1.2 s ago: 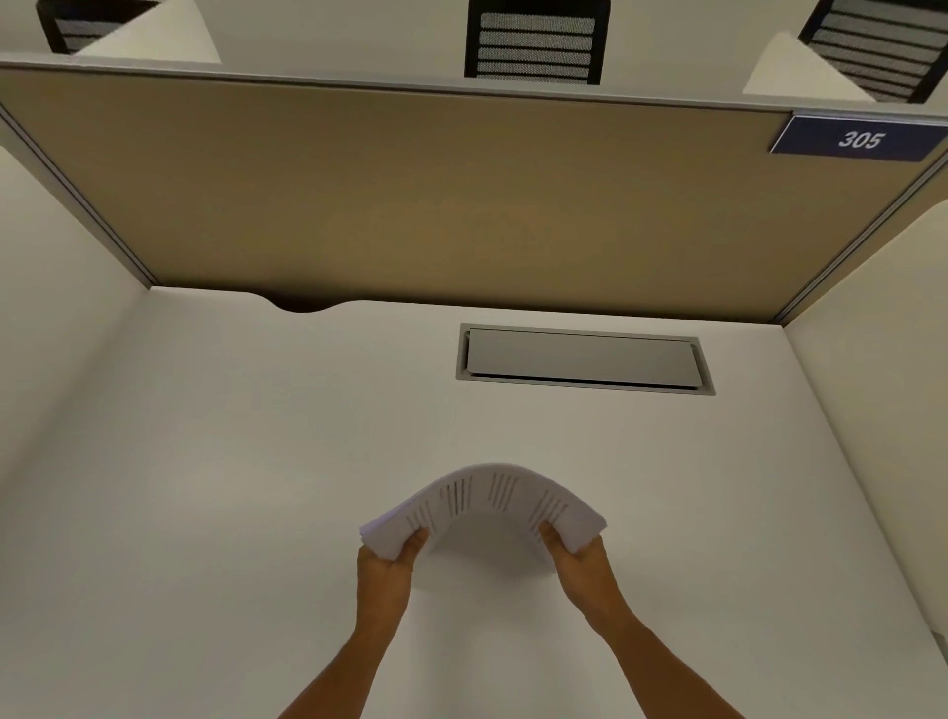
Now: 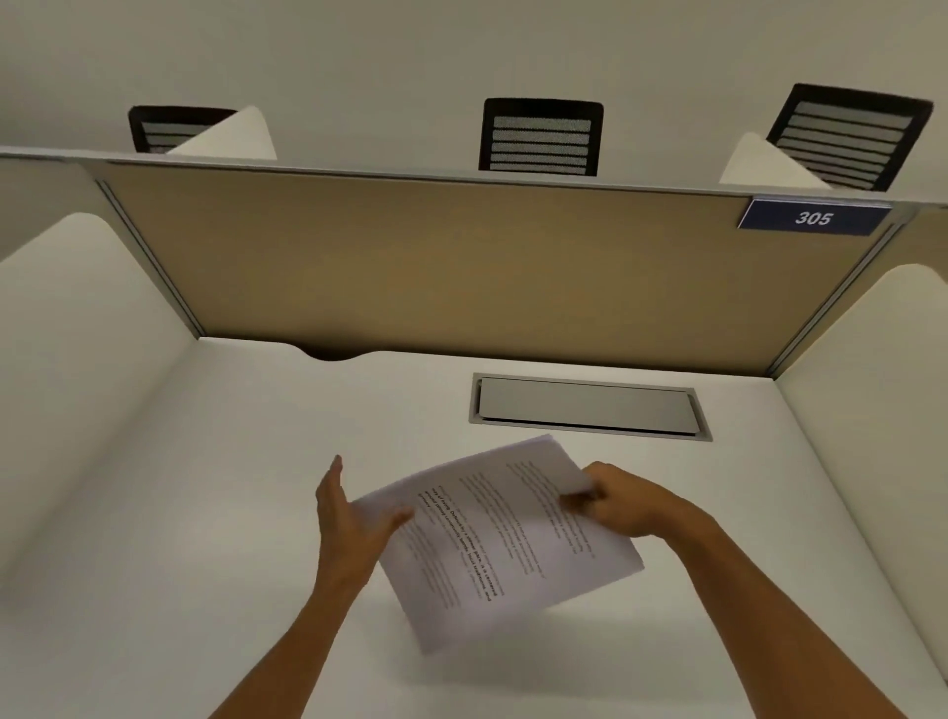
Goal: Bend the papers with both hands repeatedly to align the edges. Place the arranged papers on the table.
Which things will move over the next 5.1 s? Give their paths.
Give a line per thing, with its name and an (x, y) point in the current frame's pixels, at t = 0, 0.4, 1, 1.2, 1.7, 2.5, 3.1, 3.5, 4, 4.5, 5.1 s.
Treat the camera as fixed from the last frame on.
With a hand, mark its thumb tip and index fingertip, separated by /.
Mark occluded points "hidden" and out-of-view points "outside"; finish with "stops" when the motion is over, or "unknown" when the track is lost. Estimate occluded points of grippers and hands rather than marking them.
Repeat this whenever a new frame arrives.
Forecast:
stack of printed white papers: (496, 537) (519, 567) (499, 528) (500, 524) (502, 536) (502, 534) (493, 540) (465, 581) (385, 579) (288, 525) (222, 466)
left hand: (420, 508)/(349, 456) (493, 523)/(500, 486) (459, 493)/(458, 487) (461, 494)/(464, 486) (473, 521)/(465, 497) (465, 524)/(457, 500) (448, 545)/(449, 527) (413, 566)/(417, 557) (318, 569)/(332, 564) (223, 506)/(219, 488) (164, 453)/(167, 443)
right hand: (561, 500)/(549, 508) (552, 504)/(545, 518) (560, 486)/(545, 471) (540, 508)/(531, 484) (537, 512)/(533, 495) (537, 521)/(532, 497) (532, 552)/(529, 543) (508, 572)/(507, 563) (443, 570)/(440, 564) (340, 508)/(381, 475) (269, 451)/(298, 427)

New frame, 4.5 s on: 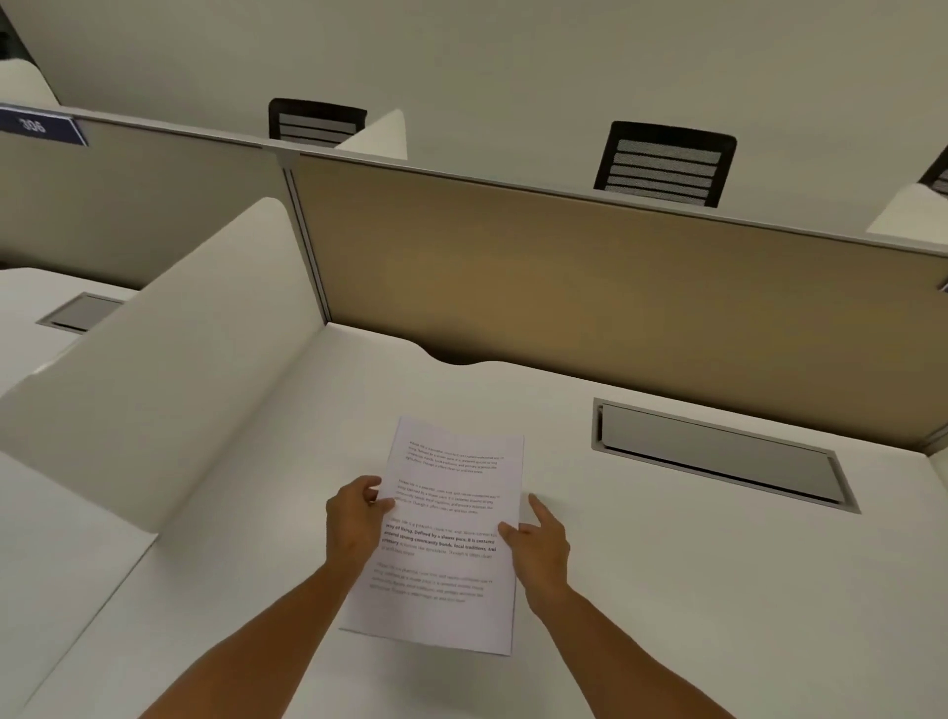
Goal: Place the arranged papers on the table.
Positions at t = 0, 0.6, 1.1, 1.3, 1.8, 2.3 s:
stack of printed white papers: (444, 531) (372, 458) (346, 435) (344, 433) stops
left hand: (387, 500)/(380, 481) (322, 437)/(322, 427) (302, 417)/(311, 406) (300, 416)/(300, 406) (299, 408)/(294, 396) (292, 413)/(299, 416)
right hand: (498, 523)/(532, 495) (419, 451)/(441, 431) (393, 430)/(409, 412) (390, 432)/(406, 414) (388, 436)/(390, 413) (384, 431)/(389, 415)

